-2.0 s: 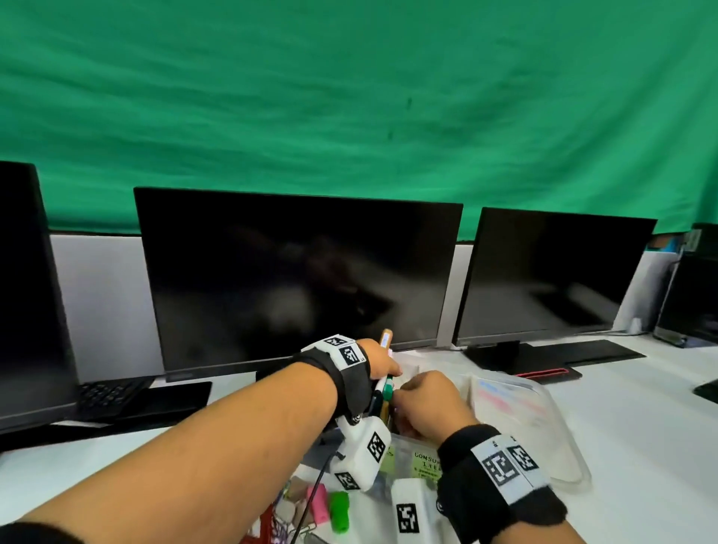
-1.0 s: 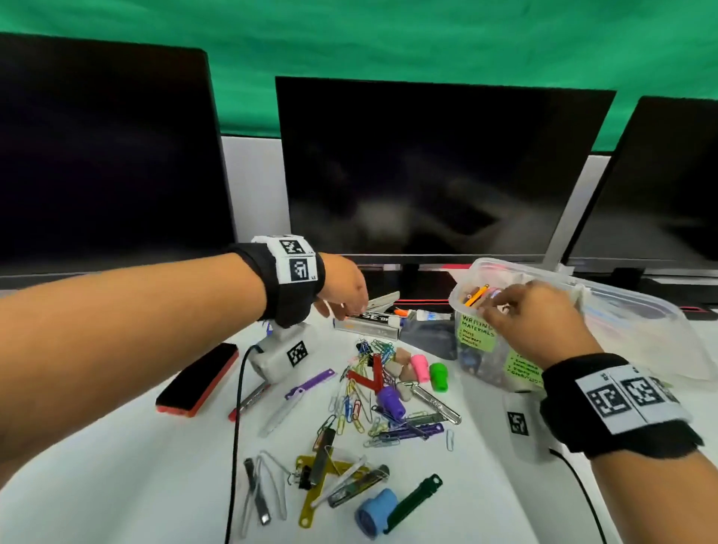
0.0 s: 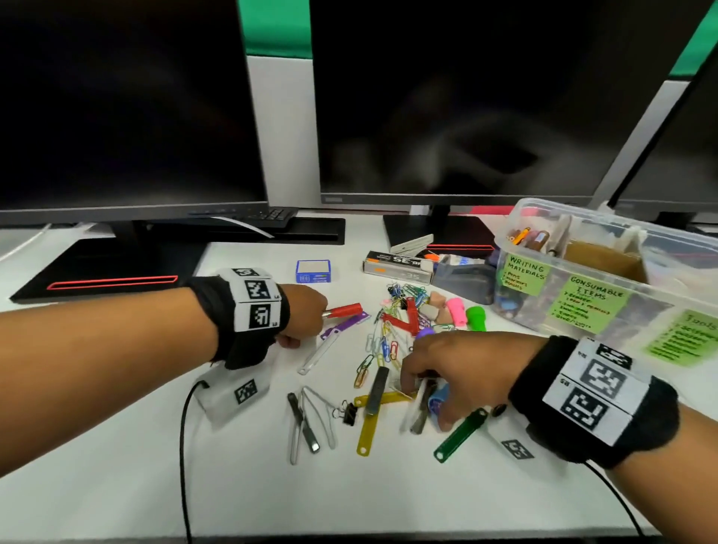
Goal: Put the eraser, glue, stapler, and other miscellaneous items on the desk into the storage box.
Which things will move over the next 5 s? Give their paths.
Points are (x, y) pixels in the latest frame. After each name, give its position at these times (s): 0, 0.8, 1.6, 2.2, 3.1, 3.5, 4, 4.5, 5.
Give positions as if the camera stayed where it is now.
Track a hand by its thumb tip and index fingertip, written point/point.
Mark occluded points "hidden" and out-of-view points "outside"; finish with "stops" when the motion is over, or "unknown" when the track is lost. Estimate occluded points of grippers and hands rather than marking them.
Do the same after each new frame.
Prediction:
red pen: (331, 314) (360, 343) (383, 280) (424, 247) hidden hidden hidden hidden hidden
large grey stapler: (463, 280) (463, 280) (463, 280) (463, 280) (463, 280) (429, 278) (429, 283) (445, 246) (709, 176)
black, white and orange staple box: (398, 267) (398, 267) (398, 267) (398, 267) (398, 267) (384, 258) (398, 265) (417, 202) (545, 222)
light blue toy stamp: (439, 398) hidden (465, 344) stops
pile of paper clips and fasteners: (381, 370) (392, 366) (396, 359) stops
left hand: (311, 324)/(305, 331) (354, 387)/(352, 338) (357, 281)/(382, 265) (408, 260)/(416, 267) (369, 312)/(372, 290) (354, 280)/(363, 265) (379, 278)/(388, 264) (403, 231)/(390, 207) (515, 259)/(527, 226)
right hand: (433, 424)/(397, 387) (451, 391)/(451, 360) (444, 301)/(437, 300) (441, 239)/(436, 231) (514, 230)/(521, 250) (447, 284)/(437, 270) (439, 300)/(442, 283) (442, 271)/(459, 254) (682, 205)/(715, 188)

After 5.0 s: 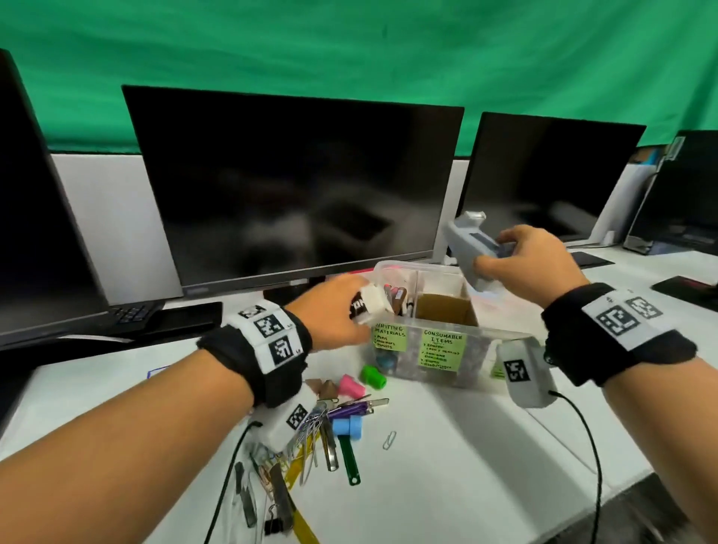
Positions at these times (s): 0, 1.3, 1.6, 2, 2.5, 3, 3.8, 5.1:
black, white and orange staple box: (370, 304) (404, 323) (394, 321) (423, 319) (517, 299) (496, 310) hidden (501, 304)
black and red whiteboard eraser: (79, 433) (79, 433) (79, 433) (79, 433) (79, 433) (79, 433) (79, 433) (263, 343)
left hand: (369, 328)/(375, 295) (416, 361)/(428, 325) (427, 326)/(419, 316) (454, 319)/(422, 306) (424, 340)/(411, 343) (423, 332)/(415, 334) (295, 327)/(298, 326) (278, 360)/(283, 292)
right hand: (474, 264)/(491, 246) (497, 343)/(505, 344) (439, 266)/(452, 269) (427, 302)/(430, 299) (510, 280)/(514, 269) (492, 319)/(514, 303) (388, 336)/(386, 318) (363, 321)/(382, 336)

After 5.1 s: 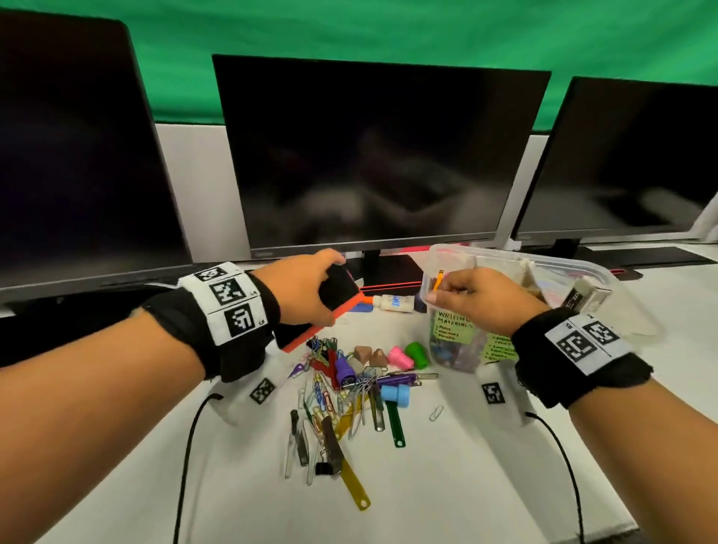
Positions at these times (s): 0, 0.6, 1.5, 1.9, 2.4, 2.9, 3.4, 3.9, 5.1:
black and red whiteboard eraser: (322, 305) (540, 236) (589, 310) (580, 307) hidden hidden hidden (591, 304) (591, 304)
small blue and white stapler: (361, 306) (361, 306) (361, 306) (361, 306) (361, 300) (361, 300) (464, 256) (523, 261) hidden
left hand: (337, 321)/(344, 259) (497, 281)/(493, 245) (477, 309)/(463, 322) (474, 308)/(462, 320) (365, 278)/(362, 265) (350, 296)/(349, 287) (456, 254)/(472, 227) (496, 261)/(510, 221) (441, 293)/(446, 261)
right hand: (422, 293)/(439, 309) (568, 213)/(569, 215) (583, 301)/(605, 304) (588, 296)/(598, 288) (536, 299)/(547, 311) (539, 296)/(546, 305) (515, 268)/(516, 254) (524, 243)/(526, 248) (555, 298)/(570, 299)

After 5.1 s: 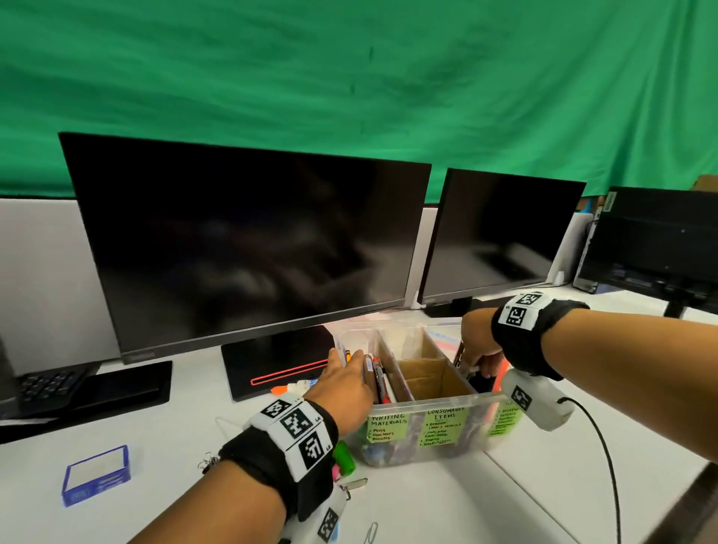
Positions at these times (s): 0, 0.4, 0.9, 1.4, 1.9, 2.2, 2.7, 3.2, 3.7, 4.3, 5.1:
white glue bottle with orange cap: (289, 389) (289, 389) (289, 389) (289, 389) (315, 386) (315, 385) (307, 396) (325, 412) (393, 405) (517, 365) hidden
clear storage box with green labels: (429, 399) (429, 399) (429, 399) (428, 392) (436, 385) (440, 388) (442, 390) (450, 397) stops
left hand: (360, 385)/(362, 344) (362, 385)/(362, 345) (368, 368)/(361, 336) (261, 396)/(272, 383) (287, 416)/(296, 388) (291, 422)/(311, 390) (285, 400)/(297, 406) (317, 368)/(329, 373) (389, 357)/(407, 360) (381, 390)/(389, 389) (353, 355)/(363, 356)
right hand: (465, 369)/(479, 370) (464, 367)/(465, 365) (437, 347)/(433, 341) (416, 410)/(415, 410) (400, 400)/(405, 399) (396, 400)/(404, 398) (395, 404)/(403, 391) (398, 393)/(399, 392) (380, 400)/(372, 384) (509, 353)/(515, 361) (489, 378)/(499, 383)

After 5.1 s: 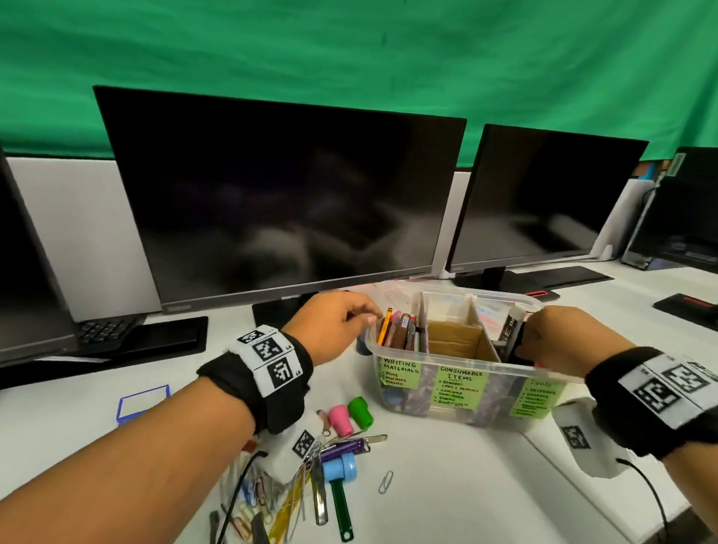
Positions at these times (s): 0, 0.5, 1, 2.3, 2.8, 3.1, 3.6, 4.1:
dark ink bottle with purple cap: (363, 342) (358, 334) (354, 327) (525, 336) hidden hidden hidden hidden
left hand: (374, 314)/(384, 316) (367, 332)/(370, 322) (357, 312)/(359, 310) (397, 351)/(399, 350) (398, 351)/(403, 348) (398, 352)/(401, 351) (387, 349)/(397, 346) (267, 340)/(279, 323)
right hand: (514, 344)/(525, 350) (469, 378)/(490, 388) (468, 371)/(491, 378) (515, 337)/(523, 332) (507, 352)/(508, 355) (493, 360)/(505, 365) (496, 355)/(502, 363) (480, 323)/(490, 338)

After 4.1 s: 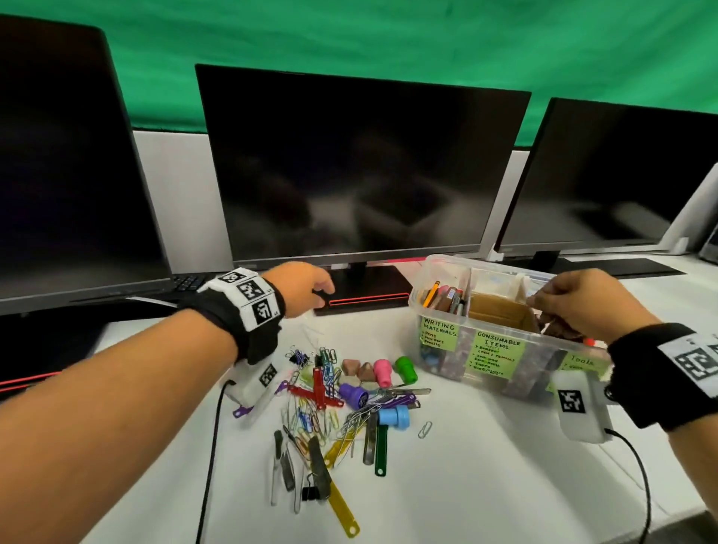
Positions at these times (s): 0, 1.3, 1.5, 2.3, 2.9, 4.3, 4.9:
blue and white stamp pad box: hidden (357, 301) (404, 295) (554, 301) (530, 296) hidden (531, 308)
left hand: (324, 297)/(334, 284) (361, 321)/(365, 284) (412, 320)/(412, 254) (421, 302)/(426, 300) (420, 306)/(430, 306) (405, 310)/(424, 301) (351, 404)/(363, 391)
right hand: (529, 296)/(537, 311) (424, 299)/(427, 311) (418, 304)/(424, 302) (551, 292)/(553, 284) (528, 286)/(527, 279) (446, 330)/(445, 331) (411, 408)/(419, 402)

